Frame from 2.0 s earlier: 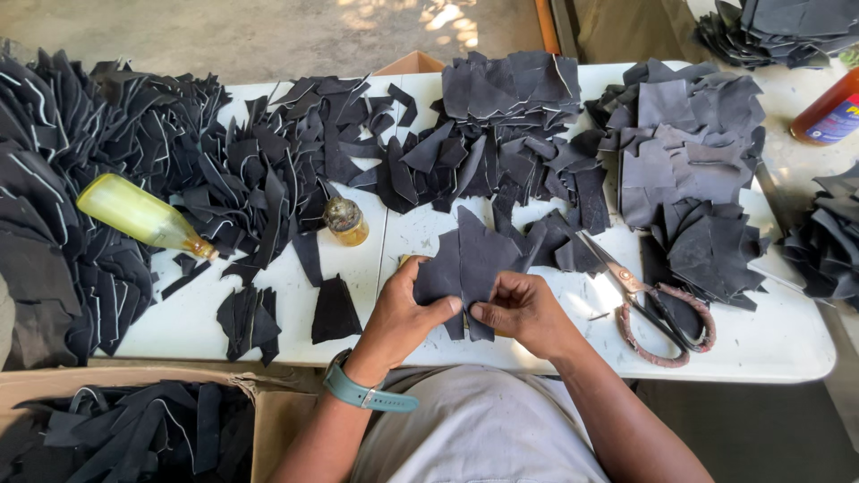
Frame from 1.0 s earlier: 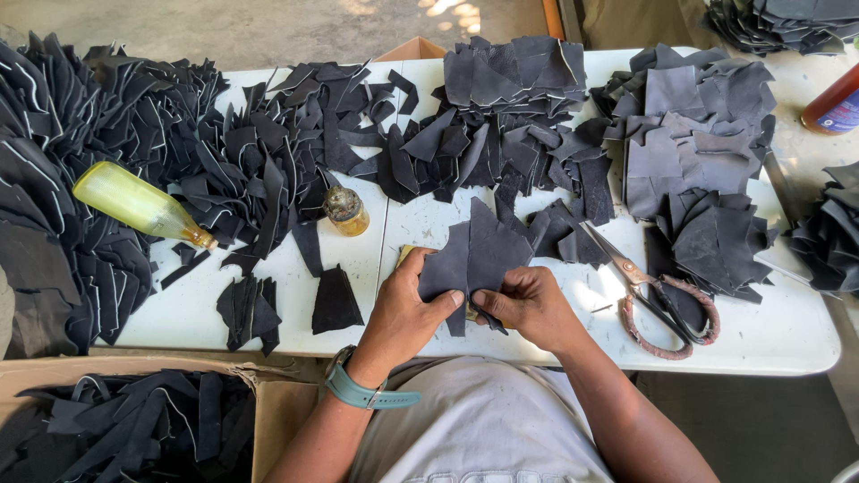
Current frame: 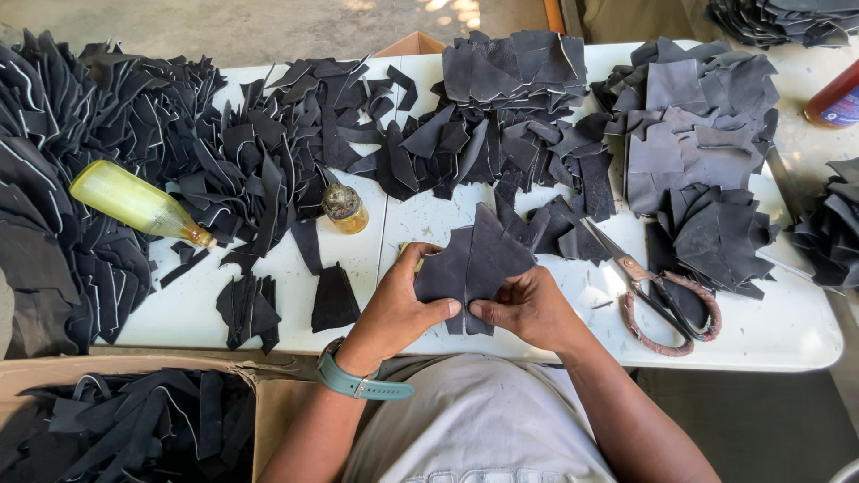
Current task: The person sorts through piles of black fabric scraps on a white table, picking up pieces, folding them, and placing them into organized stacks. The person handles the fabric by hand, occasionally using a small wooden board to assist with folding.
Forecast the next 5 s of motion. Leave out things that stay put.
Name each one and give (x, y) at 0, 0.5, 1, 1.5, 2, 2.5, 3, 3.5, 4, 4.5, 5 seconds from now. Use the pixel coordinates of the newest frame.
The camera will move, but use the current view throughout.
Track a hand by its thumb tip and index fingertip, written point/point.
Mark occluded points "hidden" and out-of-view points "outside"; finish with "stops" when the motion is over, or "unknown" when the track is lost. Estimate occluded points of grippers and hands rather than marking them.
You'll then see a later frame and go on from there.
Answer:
jagged seamed black fabric panel: (471, 266) (463, 257) (462, 257) (463, 259) (471, 263) (473, 251) (480, 243) (473, 283) (489, 287) (479, 260) (448, 250)
left hand: (455, 306)/(443, 250) (460, 308)/(434, 238) (459, 310)/(438, 243) (460, 317)/(437, 247) (464, 305)/(440, 254) (465, 287)/(462, 258) (469, 271)/(467, 249) (465, 267)/(471, 268) (474, 261)/(477, 268) (465, 270)/(448, 237) (446, 289)/(450, 251)
right hand: (476, 309)/(471, 295) (474, 307)/(482, 306) (478, 305)/(490, 308) (481, 321)/(494, 311) (472, 303)/(488, 308) (480, 289)/(492, 305) (490, 276)/(491, 277) (486, 265)/(482, 261) (498, 261)/(496, 273) (489, 242)/(489, 217) (469, 283)/(464, 282)

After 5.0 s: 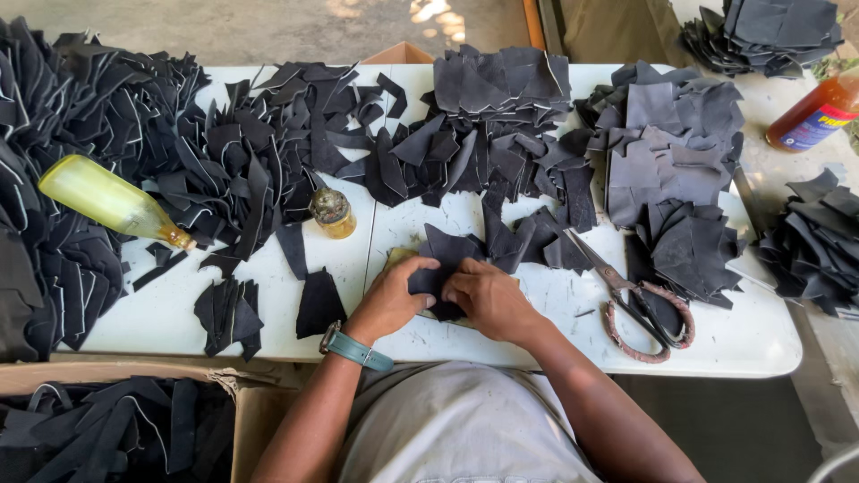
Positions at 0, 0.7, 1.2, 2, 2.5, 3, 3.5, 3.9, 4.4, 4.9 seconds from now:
jagged seamed black fabric panel: (446, 266) (445, 270) (425, 268) (543, 230) (697, 232) (713, 233) stops
small yellowish wooden board: (404, 258) (404, 258) (404, 258) (457, 295) (455, 301) (465, 309) (503, 306) (492, 295) stops
long tapered black fabric scrap: hidden hidden hidden (494, 229) (494, 229) (499, 213) (492, 226) (504, 265) (471, 326) (417, 284)
left hand: (432, 303)/(435, 266) (429, 301)/(434, 266) (416, 287)/(404, 247) (443, 288)/(425, 246) (451, 329)/(434, 276) (484, 247)/(509, 222) (491, 236)/(491, 220) (491, 269)/(481, 243) (442, 333)/(434, 324) (408, 289)/(404, 265)
right hand: (455, 298)/(450, 296) (450, 310)/(450, 312) (484, 304)/(480, 293) (562, 262)/(558, 269) (686, 255)/(726, 229) (489, 350)/(488, 302) (530, 356)/(530, 304) (504, 292)/(494, 266) (480, 343)/(472, 318) (487, 302)/(493, 262)

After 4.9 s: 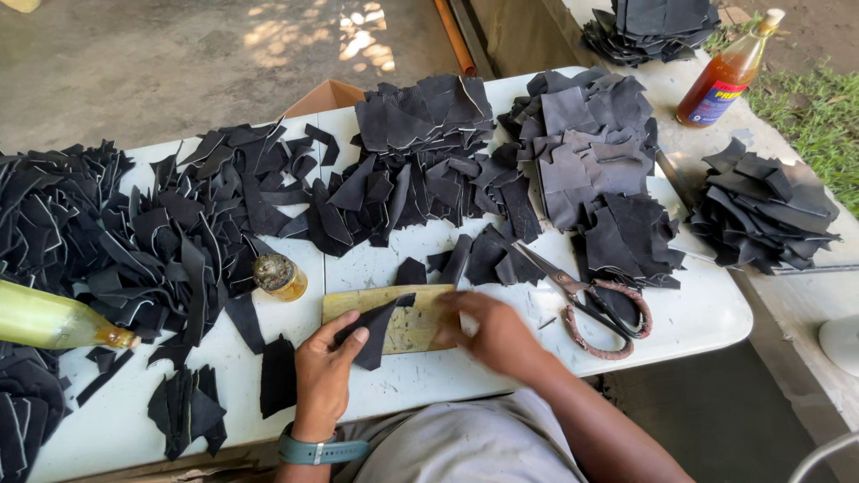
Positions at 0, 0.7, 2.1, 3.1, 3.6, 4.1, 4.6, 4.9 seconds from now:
small yellowish wooden board: (403, 319) (403, 319) (401, 340) (407, 361) stops
long tapered black fabric scrap: (372, 329) (348, 305) (346, 318) (359, 341) (370, 344) (423, 330) (405, 337) (401, 330)
broad angular black fabric scrap: (503, 259) (502, 243) (486, 275) stops
narrow curved black fabric scrap: (456, 260) (456, 260) (456, 260) (456, 260) (439, 243) (463, 202) (419, 243) (419, 243)
left hand: (366, 333)/(358, 309) (347, 314)/(336, 293) (343, 327)/(337, 316) (357, 345)/(353, 329) (369, 348)/(368, 330) (416, 318)/(424, 285) (403, 319)/(412, 310) (397, 311)/(405, 304)
right hand: (447, 331)/(445, 290) (539, 245)/(536, 235) (466, 385)/(457, 370) (470, 312)/(469, 292) (428, 263)/(444, 227) (486, 223)/(479, 212) (485, 271)/(482, 242) (506, 292)/(503, 283)

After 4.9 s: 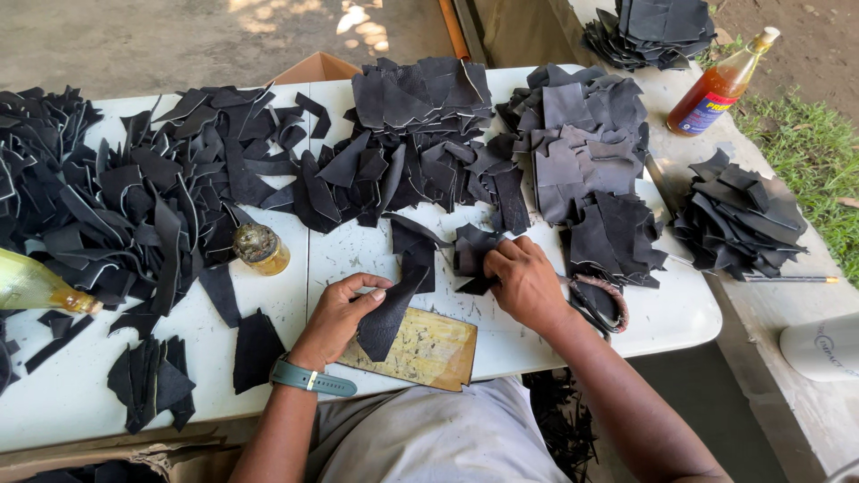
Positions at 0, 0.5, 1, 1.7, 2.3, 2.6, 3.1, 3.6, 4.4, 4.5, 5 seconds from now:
long tapered black fabric scrap: (388, 314) (383, 301) (369, 278) (335, 339) (330, 342) (329, 338) (332, 338) (331, 334) (340, 329) stops
wedge-shaped black fabric scrap: (475, 255) (539, 280) (447, 325) (388, 303) (365, 315) (366, 313) (362, 317) (358, 318) (378, 315) stops
left hand: (383, 295)/(392, 288) (376, 295)/(375, 264) (366, 277)/(366, 272) (331, 333)/(310, 315) (329, 334)/(310, 306) (326, 331)/(310, 304) (335, 346)/(312, 302) (335, 333)/(321, 310) (346, 329)/(345, 297) (350, 332)/(347, 298) (353, 331)/(348, 296)
right hand: (494, 283)/(492, 274) (523, 292)/(538, 283) (462, 318)/(456, 313) (406, 297)/(409, 289) (379, 304)/(383, 277) (380, 301)/(380, 273) (377, 306)/(379, 279) (373, 307)/(371, 290) (380, 319)/(373, 296) (381, 317)/(374, 299) (384, 320)/(379, 301)

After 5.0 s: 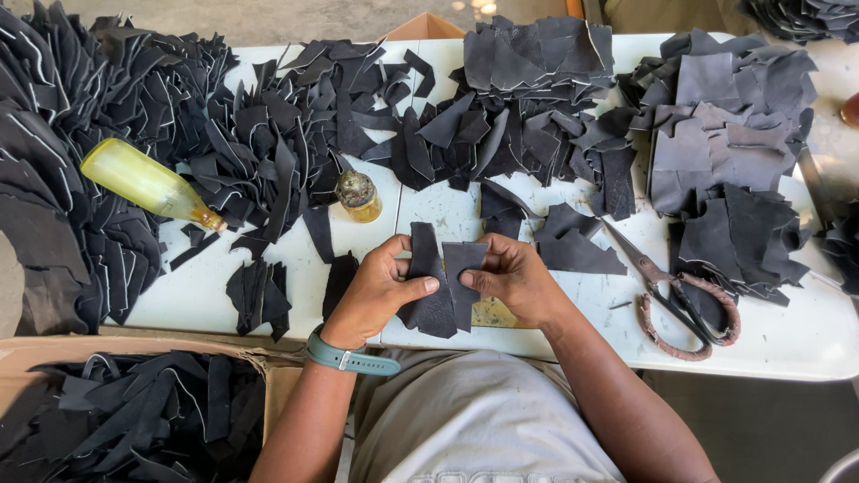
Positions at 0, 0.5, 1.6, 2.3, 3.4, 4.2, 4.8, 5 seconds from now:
long tapered black fabric scrap: (428, 282) (440, 274) (459, 277) (468, 298) (477, 252) (477, 253) (470, 247) (472, 246)
wedge-shaped black fabric scrap: (463, 276) (479, 268) (495, 279) (496, 298) (515, 257) (515, 259) (504, 242) (507, 241)
left hand: (435, 283)/(435, 251) (453, 263)/(458, 241) (475, 262)/(481, 252) (483, 254)/(473, 261) (480, 280)/(481, 243) (485, 280)/(472, 246) (487, 292)/(479, 246) (489, 292)/(478, 248)
right hand: (465, 280)/(463, 261) (473, 267)/(476, 255) (492, 253)/(487, 243) (496, 253)/(497, 246) (507, 278)/(502, 250) (502, 279)/(502, 252) (510, 284)/(513, 275) (510, 291)/(519, 277)

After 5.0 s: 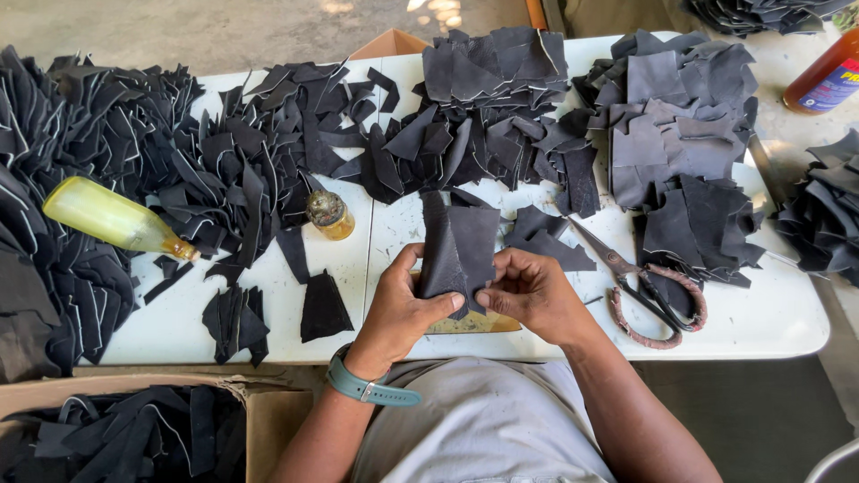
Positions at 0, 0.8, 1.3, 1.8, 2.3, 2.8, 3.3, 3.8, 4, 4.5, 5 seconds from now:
long tapered black fabric scrap: (440, 255) (440, 255) (448, 251) (449, 262) (442, 278) (441, 274) (441, 270) (441, 272) (441, 273) (441, 273) (412, 267)
wedge-shaped black fabric scrap: (474, 247) (470, 249) (486, 251) (488, 259) (467, 270) (468, 264) (466, 261) (466, 262) (466, 264) (469, 268) (443, 261)
left hand: (459, 299)/(446, 256) (459, 292)/(456, 274) (463, 284)/(459, 269) (458, 277)/(451, 268) (447, 302)/(446, 259) (452, 309)/(447, 261) (452, 307)/(447, 261) (452, 308)/(448, 261) (453, 309)/(448, 262) (451, 308)/(446, 262) (420, 289)/(407, 251)
right hand: (482, 296)/(490, 281) (473, 293)/(477, 282) (473, 287)/(467, 277) (486, 277)/(474, 273) (474, 283)/(468, 278) (466, 291)/(465, 289) (468, 289)/(467, 287) (469, 288)/(467, 288) (472, 285)/(468, 283) (476, 326)/(474, 313) (487, 316)/(498, 308)

